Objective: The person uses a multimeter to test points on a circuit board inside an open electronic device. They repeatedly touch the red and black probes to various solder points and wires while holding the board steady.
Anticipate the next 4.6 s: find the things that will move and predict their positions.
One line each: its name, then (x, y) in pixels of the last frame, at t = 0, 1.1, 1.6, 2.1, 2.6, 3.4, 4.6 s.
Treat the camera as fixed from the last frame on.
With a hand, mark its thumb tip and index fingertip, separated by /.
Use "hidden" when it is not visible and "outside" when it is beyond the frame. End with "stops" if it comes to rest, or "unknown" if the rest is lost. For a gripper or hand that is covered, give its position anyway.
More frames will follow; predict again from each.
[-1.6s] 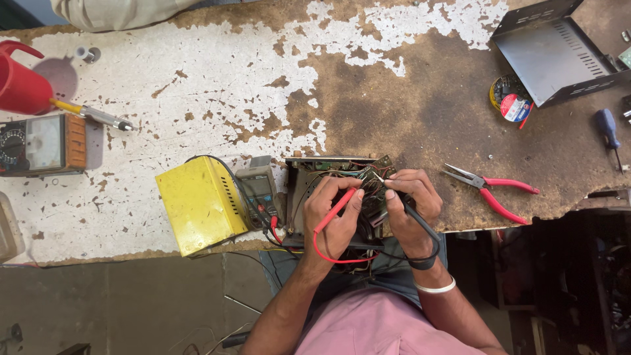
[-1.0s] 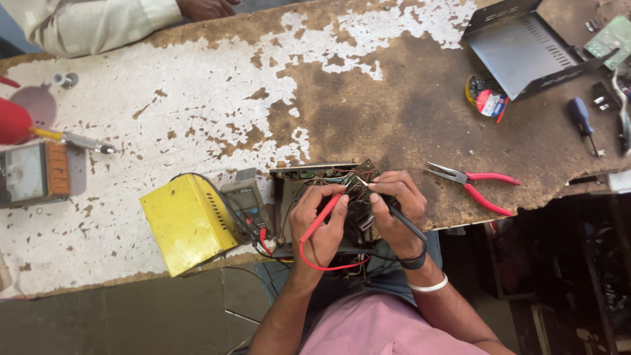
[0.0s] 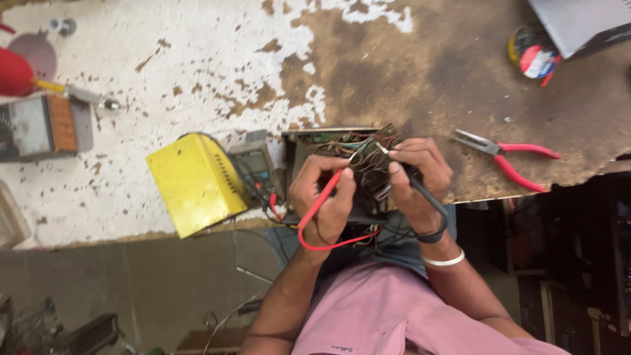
right hand: (392, 160)/(395, 154) (380, 166)/(383, 159) (380, 166)/(381, 160) (380, 166)/(381, 161) (383, 164)/(385, 158) stops

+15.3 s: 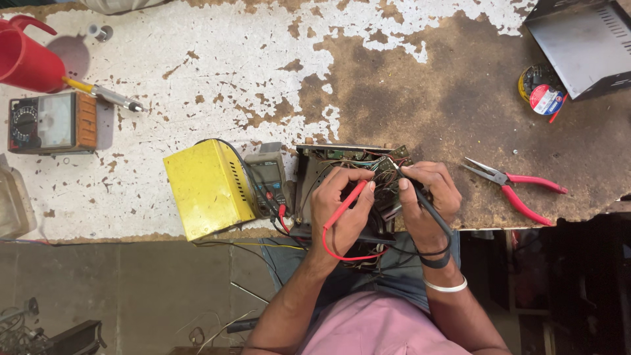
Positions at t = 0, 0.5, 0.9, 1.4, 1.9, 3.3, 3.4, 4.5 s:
black multimeter probe: (427, 204) (429, 203) (429, 204) (427, 205) (428, 208) (430, 212) (430, 212) (439, 220)
right hand: (401, 176)/(407, 170) (403, 176)/(408, 168) (402, 176)/(407, 167) (404, 181)/(407, 172) (403, 180)/(406, 172) (404, 183)/(409, 177) (404, 183)/(409, 177) (411, 192)/(416, 184)

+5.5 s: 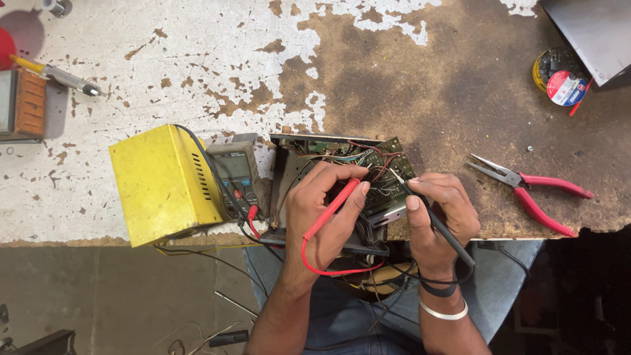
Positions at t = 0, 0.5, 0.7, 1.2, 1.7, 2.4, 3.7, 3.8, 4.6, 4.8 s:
black multimeter probe: (442, 227) (442, 227) (441, 227) (441, 228) (441, 229) (440, 230) (439, 230) (438, 230) (438, 230) (429, 228)

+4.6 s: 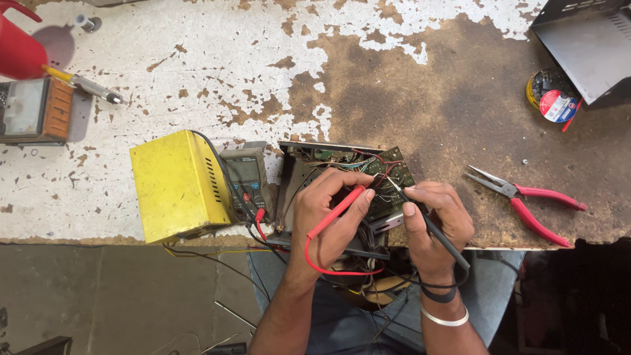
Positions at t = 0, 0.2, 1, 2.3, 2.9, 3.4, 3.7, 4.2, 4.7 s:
red multimeter probe: (337, 210) (342, 216) (351, 230) (353, 212) (357, 217) (350, 218) (353, 217) (325, 214) (336, 221)
black multimeter probe: (438, 233) (429, 230) (434, 220) (436, 225) (433, 229) (429, 232) (431, 231) (448, 224) (429, 232)
left hand: (372, 194)/(368, 179) (377, 202)/(375, 183) (390, 223)/(386, 202) (394, 216)/(384, 204) (394, 223)/(387, 207) (393, 219)/(375, 220) (393, 224)/(382, 213) (352, 197)/(342, 184) (359, 204)/(350, 193)
right hand: (404, 200)/(411, 192) (400, 203)/(414, 191) (393, 205)/(417, 186) (396, 211)/(417, 196) (401, 215)/(410, 201) (402, 219)/(412, 203) (405, 217)/(416, 202) (451, 226)/(437, 185) (402, 207)/(412, 204)

